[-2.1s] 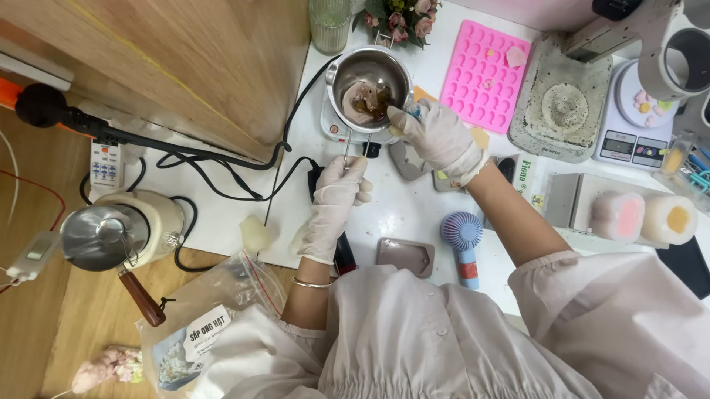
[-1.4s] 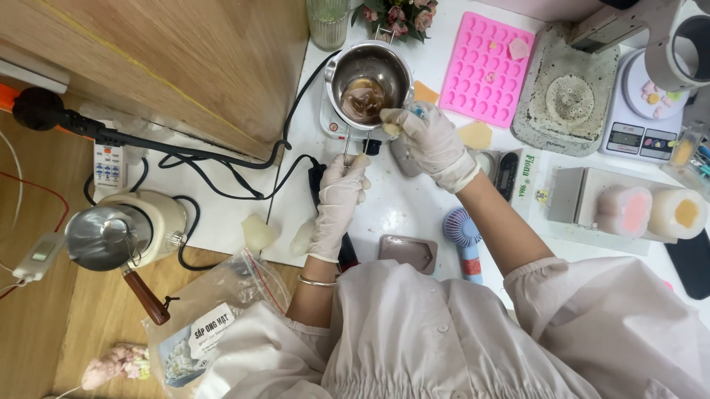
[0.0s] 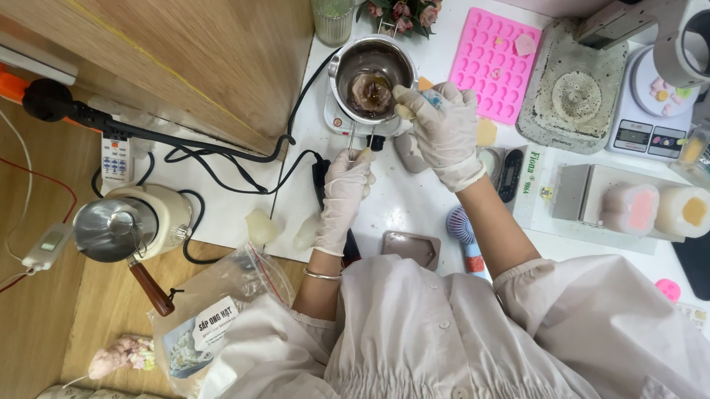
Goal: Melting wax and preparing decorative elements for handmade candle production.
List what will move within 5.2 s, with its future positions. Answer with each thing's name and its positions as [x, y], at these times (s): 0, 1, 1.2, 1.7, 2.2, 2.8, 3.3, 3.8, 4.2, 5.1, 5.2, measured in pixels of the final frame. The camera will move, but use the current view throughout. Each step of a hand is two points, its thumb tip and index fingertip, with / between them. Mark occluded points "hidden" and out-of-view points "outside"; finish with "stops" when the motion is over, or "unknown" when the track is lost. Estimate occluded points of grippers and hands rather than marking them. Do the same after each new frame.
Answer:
thin gold stirring spoon: [387, 104] [377, 105] [377, 107] [373, 108] [365, 108] [365, 103] [390, 103] [391, 101] [384, 107] [384, 97] [381, 98]
right hand: [396, 111]/[395, 91] [396, 122]/[388, 106] [391, 125]/[387, 107] [390, 124]/[384, 110] [382, 128]/[377, 114] [390, 127]/[371, 116] [424, 124]/[401, 103] [428, 123]/[402, 98] [405, 117]/[397, 108] [406, 118]/[391, 90] [408, 116]/[389, 95]

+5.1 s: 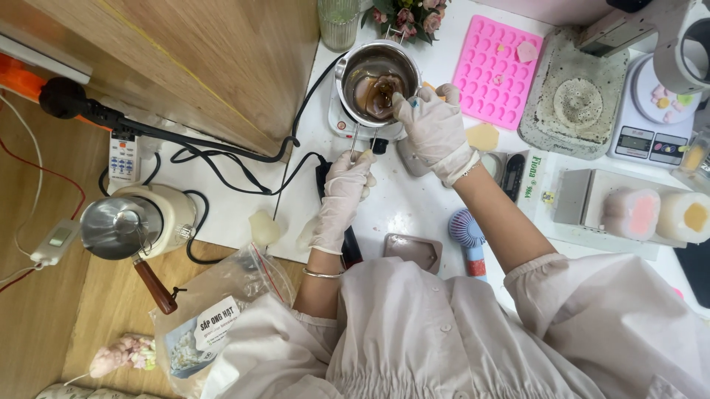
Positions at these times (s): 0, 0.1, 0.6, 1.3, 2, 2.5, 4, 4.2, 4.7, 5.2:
thin gold stirring spoon: [388, 101] [385, 102] [383, 102] [404, 92] [399, 104] [387, 107] [369, 107] [376, 95] [374, 101] [374, 105]
right hand: [410, 121]/[395, 93] [411, 119]/[393, 98] [402, 113]/[393, 100] [419, 101]/[413, 85] [422, 119]/[404, 98] [404, 116]/[400, 110] [380, 125]/[376, 114] [392, 112]/[380, 103] [386, 123]/[378, 113] [383, 125]/[383, 120]

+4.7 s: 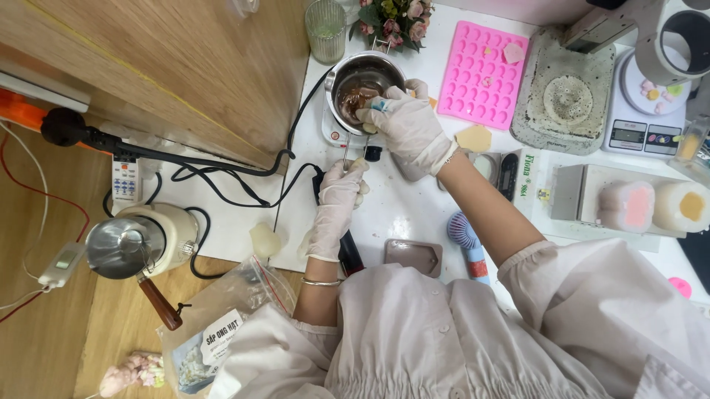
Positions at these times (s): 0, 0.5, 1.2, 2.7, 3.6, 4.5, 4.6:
thin gold stirring spoon: [358, 110] [358, 114] [366, 100] [364, 118] [357, 113] [391, 103] [394, 101]
left hand: [364, 162]/[362, 170] [366, 164]/[363, 170] [365, 163]/[363, 171] [345, 163]/[335, 180] [347, 170]/[336, 187] stops
right hand: [371, 131]/[363, 121] [368, 133]/[368, 128] [378, 107]/[373, 100] [374, 124]/[370, 113] [361, 129]/[363, 111] [397, 106]/[403, 91] [403, 109]/[406, 96]

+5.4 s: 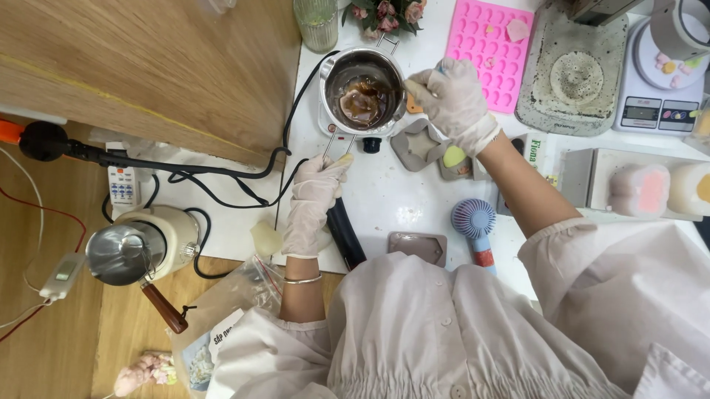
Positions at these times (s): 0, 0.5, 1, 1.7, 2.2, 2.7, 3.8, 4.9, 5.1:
steel melting pot with wire handle: [362, 92] [359, 88] [366, 88] [375, 87] [377, 89] [374, 89] [374, 86] [368, 85] [368, 85]
thin gold stirring spoon: [394, 91] [385, 94] [385, 98] [405, 92] [395, 108] [398, 99] [392, 100] [389, 112] [384, 110]
left hand: [345, 162]/[335, 173] [345, 160]/[335, 171] [351, 160]/[340, 173] [356, 156]/[346, 174] [356, 160]/[348, 172] [355, 158]/[346, 174] [335, 151]/[324, 128] stops
right hand: [407, 87]/[414, 77] [393, 102]/[398, 88] [395, 106]/[395, 102] [413, 94]/[418, 89] [404, 114]/[407, 112] [407, 104]/[413, 109] [405, 107]/[402, 94] [417, 131]/[400, 117] [408, 127]/[394, 111]

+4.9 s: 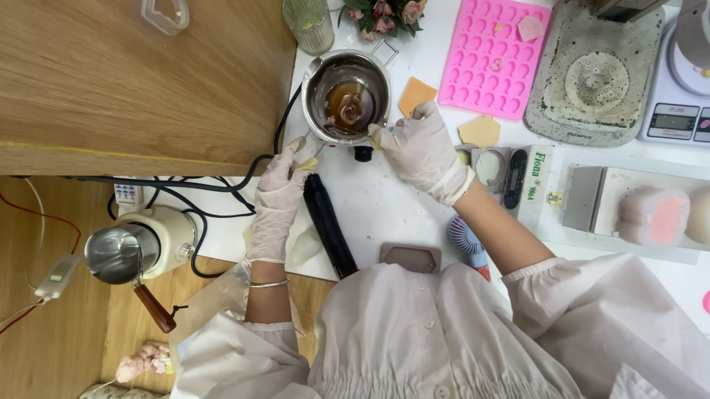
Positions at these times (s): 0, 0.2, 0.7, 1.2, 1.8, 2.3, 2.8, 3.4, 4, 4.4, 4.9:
thin gold stirring spoon: [361, 127] [354, 126] [358, 124] [356, 119] [361, 119] [361, 125] [362, 125] [356, 120] [389, 114] [390, 74] [391, 81]
left hand: [312, 167]/[299, 139] [313, 166]/[300, 139] [315, 165]/[303, 136] [318, 163]/[303, 134] [311, 160]/[303, 131] [312, 159]/[306, 129] [312, 159]/[305, 127] [315, 164]/[307, 132] [319, 166]/[305, 143] [324, 167]/[312, 146] [326, 165]/[312, 142]
right hand: [390, 146]/[371, 133] [379, 142]/[363, 127] [386, 141]/[368, 125] [383, 131]/[364, 114] [378, 127]/[372, 115] [377, 134]/[369, 127] [383, 142]/[367, 126] [372, 144]/[362, 132] [413, 111]/[404, 90] [413, 71]/[414, 57] [423, 87]/[432, 82]

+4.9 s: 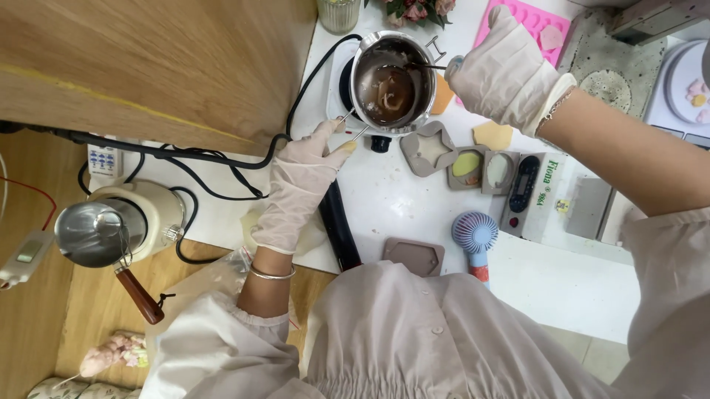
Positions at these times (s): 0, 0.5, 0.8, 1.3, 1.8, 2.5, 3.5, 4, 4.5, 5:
thin gold stirring spoon: [427, 67] [425, 72] [403, 102] [414, 107] stops
small silver ladle spoon: [113, 229] [113, 229] [113, 229] [126, 214] [145, 207] [344, 193] [391, 65] [387, 78] [386, 87] [375, 95]
left hand: [354, 148]/[339, 121] [349, 147]/[335, 122] [349, 144]/[324, 114] [134, 250]/[135, 259] [142, 235]/[168, 217] [380, 296]/[401, 312] [340, 138]/[327, 118] [338, 135]/[328, 113] stops
right hand: [464, 77]/[475, 74] [447, 91]/[469, 89] [410, 118]/[423, 100] [487, 189]/[486, 183] [349, 296]/[335, 286] [358, 283]/[340, 265] [428, 60]/[418, 35] [414, 63]/[412, 52] [406, 61]/[399, 55] [415, 68]/[391, 67]

